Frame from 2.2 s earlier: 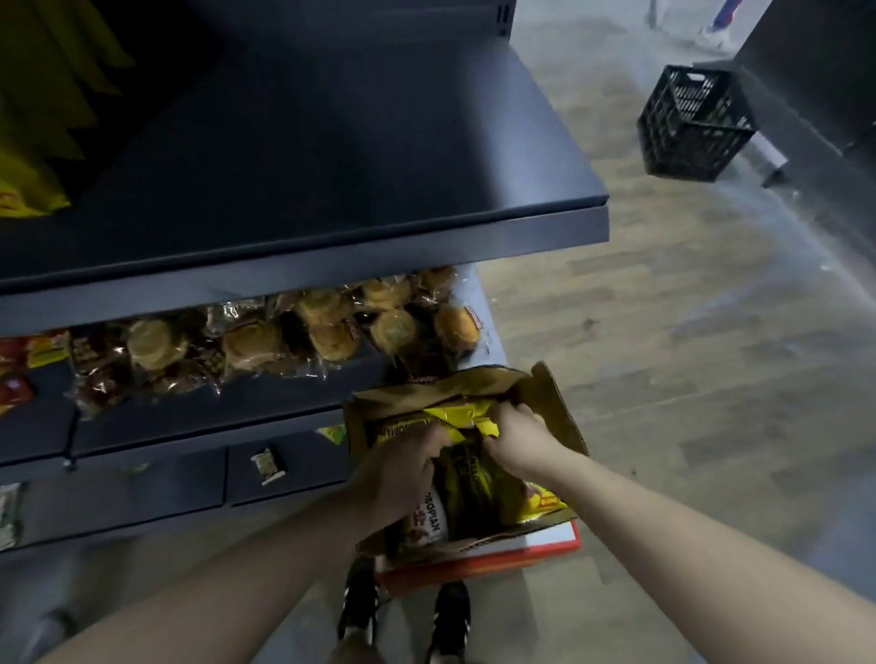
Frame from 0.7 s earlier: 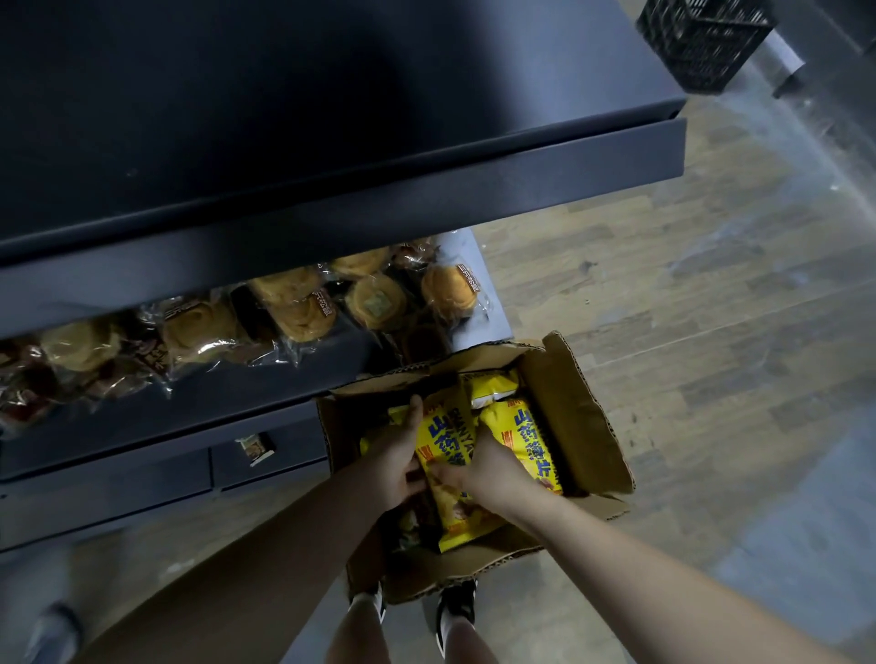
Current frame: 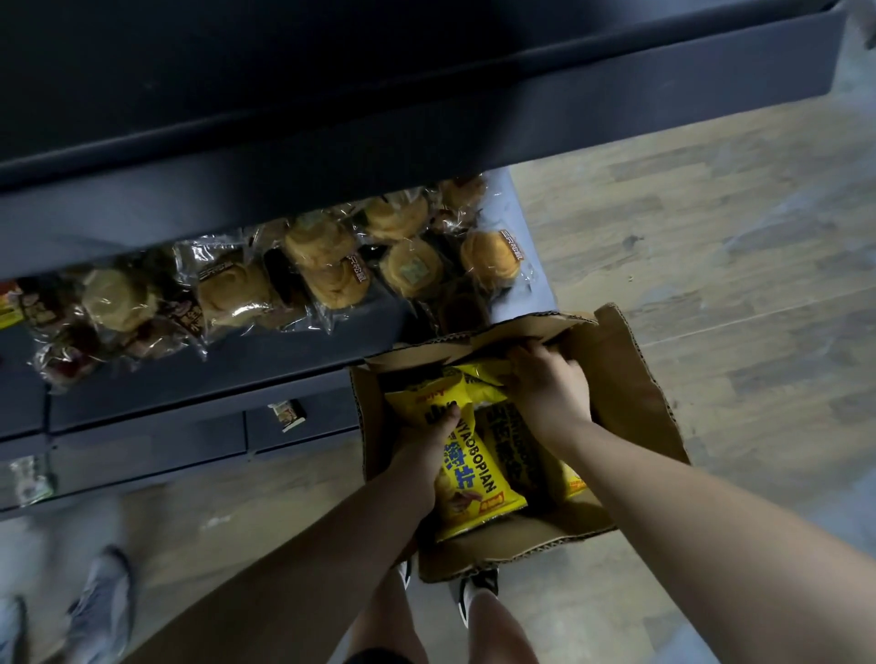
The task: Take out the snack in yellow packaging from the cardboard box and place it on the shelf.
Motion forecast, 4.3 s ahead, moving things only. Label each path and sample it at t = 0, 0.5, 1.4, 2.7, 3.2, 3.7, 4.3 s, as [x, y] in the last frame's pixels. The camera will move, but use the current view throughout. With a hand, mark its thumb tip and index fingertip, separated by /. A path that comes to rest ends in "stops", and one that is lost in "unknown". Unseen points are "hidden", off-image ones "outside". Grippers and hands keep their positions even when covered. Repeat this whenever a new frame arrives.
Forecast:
yellow snack bag: [457, 460] [458, 459] [458, 458] [505, 425] [540, 467] outside hidden
yellow snack bag: [490, 379] [540, 382] [541, 415] [563, 421] [578, 455] outside hidden
left hand: [462, 403]/[425, 426] [456, 402]/[426, 418] [460, 405]/[415, 413] [504, 369]/[480, 383] unknown
right hand: [512, 372]/[507, 354] [585, 333]/[591, 363] [562, 408]/[577, 380] [531, 398]/[516, 405] [506, 376]/[492, 364] [756, 339]/[658, 230] unknown

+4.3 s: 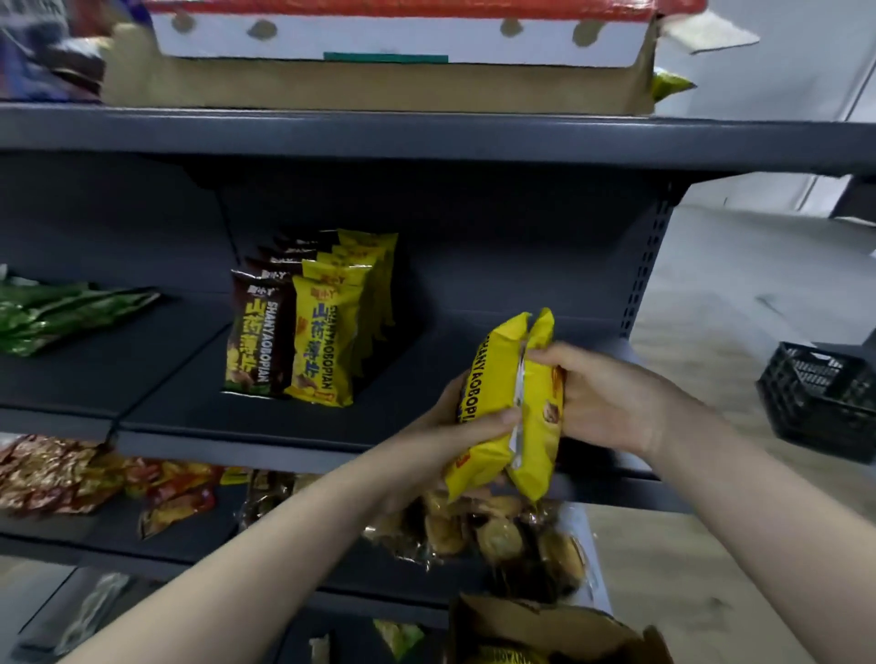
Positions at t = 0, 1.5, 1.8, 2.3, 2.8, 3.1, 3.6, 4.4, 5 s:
yellow snack bag: [486, 404] [427, 280] [421, 276] [424, 250] stops
yellow snack bag: [538, 407] [484, 319] [491, 317] [434, 312] [424, 290] [422, 293] [424, 293] [418, 307] [418, 307]
yellow snack bag: [509, 661] [509, 661] [509, 661] [509, 661] [509, 661] [509, 661] [509, 661] [509, 661] outside
left hand: [530, 413]/[499, 362] [451, 301]/[424, 251] [443, 272]/[424, 244] [431, 316]/[430, 276] [434, 318]/[392, 276] [423, 321]/[389, 281] [423, 318]/[391, 290] [508, 484]/[526, 477] outside/[510, 644]
right hand: [519, 360]/[491, 368] [472, 287]/[479, 292] [478, 281]/[493, 286] [426, 291]/[430, 281] [406, 283]/[449, 276] [411, 312]/[427, 306] [419, 314]/[428, 324] [555, 488]/[538, 496] outside

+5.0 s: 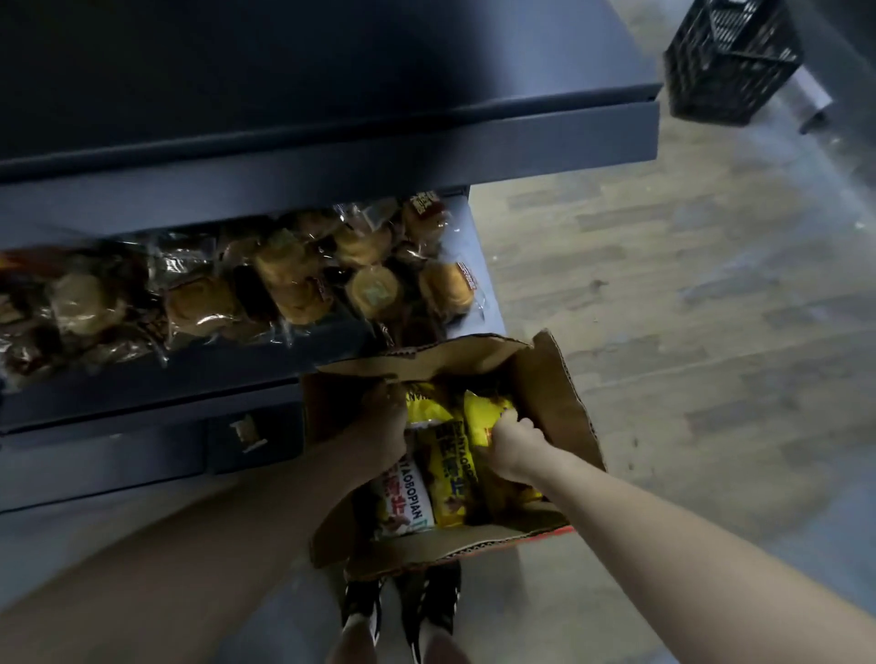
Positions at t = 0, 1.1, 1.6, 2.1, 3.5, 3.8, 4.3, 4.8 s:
yellow snack bag: [422, 407] [425, 430] [456, 449] [466, 426] [212, 384] outside outside outside
yellow snack bag: [493, 438] [485, 441] [495, 447] [520, 441] [385, 494] hidden hidden hidden
left hand: [396, 425]/[400, 387] [425, 443]/[423, 435] [452, 421]/[444, 404] [455, 430]/[458, 402] [275, 299]/[221, 155] outside unknown
right hand: [474, 446]/[517, 412] [483, 430]/[472, 411] [474, 398]/[457, 407] [490, 352]/[473, 392] [289, 225]/[387, 105] unknown

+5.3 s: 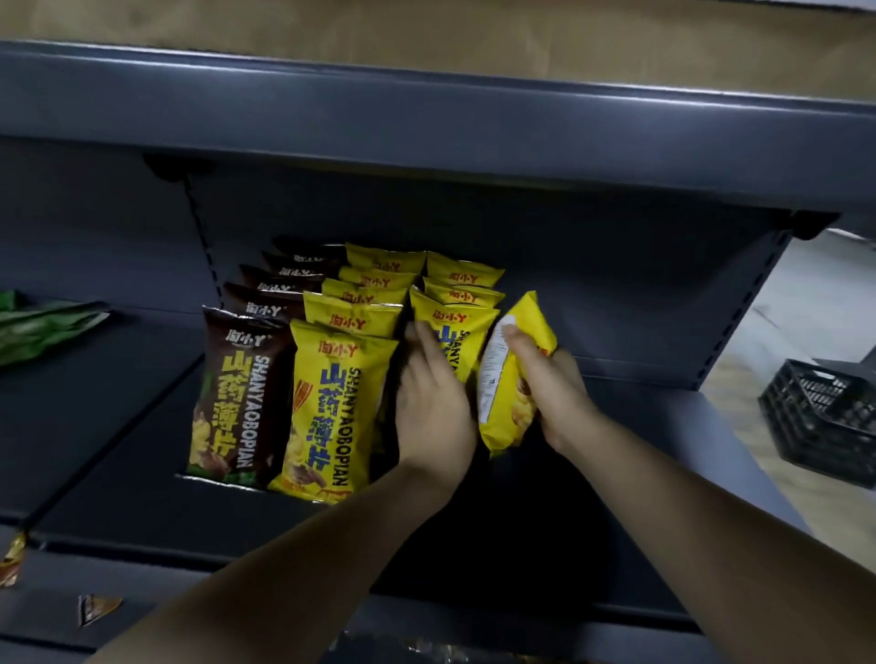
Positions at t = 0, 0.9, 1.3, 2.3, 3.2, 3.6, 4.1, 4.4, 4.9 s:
yellow snack bag: [450, 349] [452, 350] [456, 309] stops
yellow snack bag: [512, 374] [531, 390] [473, 408] [452, 378] [451, 379] [454, 379] [447, 392] stops
left hand: [451, 375]/[415, 324] [511, 374]/[480, 329] [471, 438]/[456, 356] [478, 459]/[415, 362] [479, 423]/[418, 340] [488, 448]/[407, 370] [338, 488]/[322, 407] [348, 476]/[308, 389] [330, 457]/[303, 378]
right hand: [503, 326]/[499, 338] [512, 330]/[565, 320] [463, 365]/[461, 352] [488, 321]/[477, 332] [478, 291]/[467, 290] [447, 364]/[454, 356] [416, 401]/[416, 382] [323, 441]/[360, 384] [327, 434]/[369, 391]

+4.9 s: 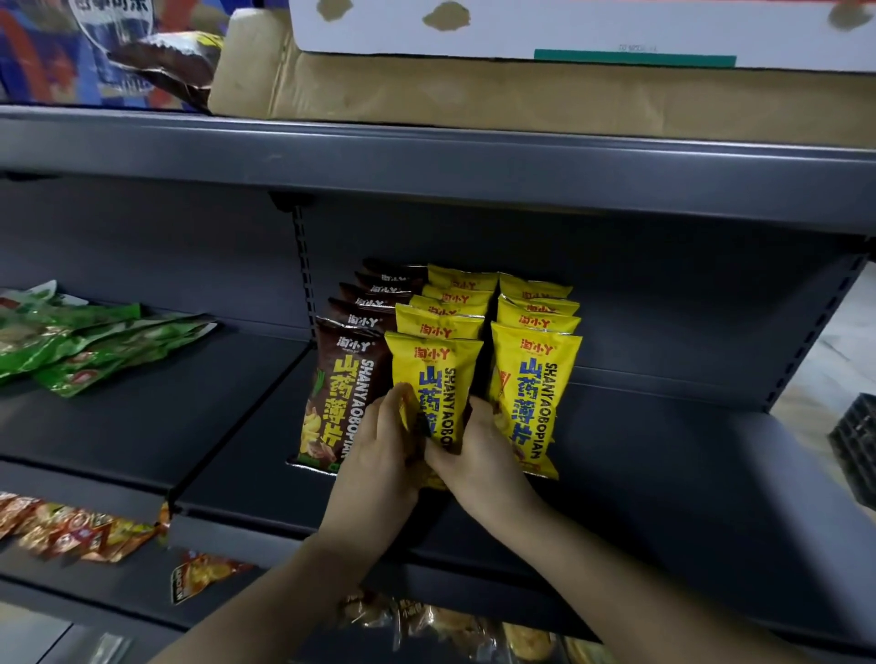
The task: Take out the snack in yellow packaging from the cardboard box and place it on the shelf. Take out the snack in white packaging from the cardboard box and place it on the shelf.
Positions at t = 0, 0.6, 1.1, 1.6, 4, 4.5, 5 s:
left hand: [423, 451]/[402, 380] [452, 433]/[417, 348] [432, 466]/[406, 382] [353, 443]/[317, 386] outside unknown
right hand: [421, 431]/[454, 395] [421, 403]/[446, 387] [418, 408]/[442, 387] [407, 436]/[446, 414] outside unknown

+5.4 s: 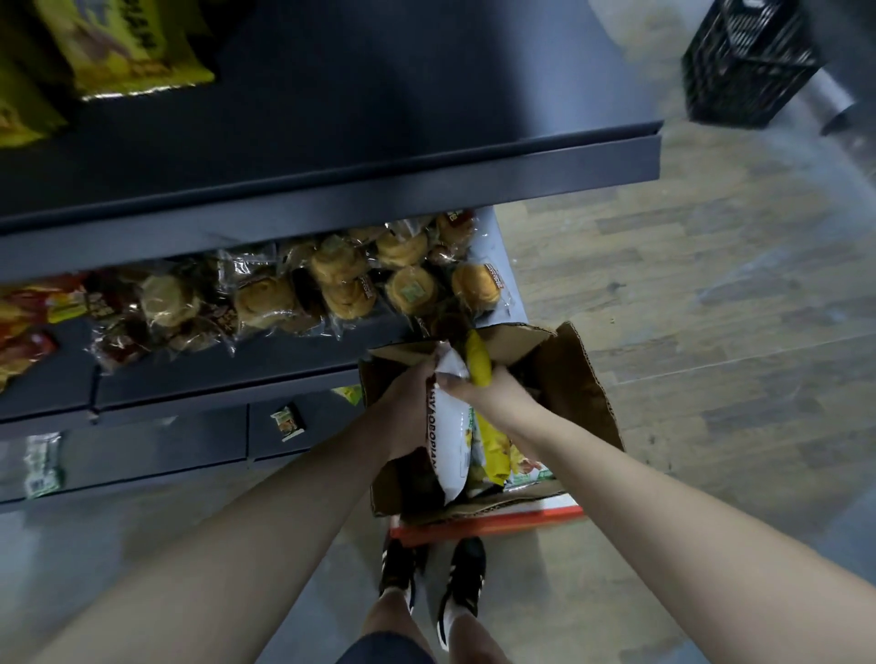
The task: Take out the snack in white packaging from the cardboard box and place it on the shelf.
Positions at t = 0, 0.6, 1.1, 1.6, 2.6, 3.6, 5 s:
yellow snack bag: [486, 411] [521, 343] [483, 186] [185, 34] outside outside [135, 53]
white snack bag: [449, 422] [452, 370] [333, 193] outside outside outside outside
left hand: [458, 377]/[466, 385] [448, 320]/[453, 316] [288, 39]/[342, 82] outside outside outside outside
right hand: [432, 371]/[446, 345] [467, 297]/[452, 290] outside/[366, 51] outside outside [14, 33]/outside outside

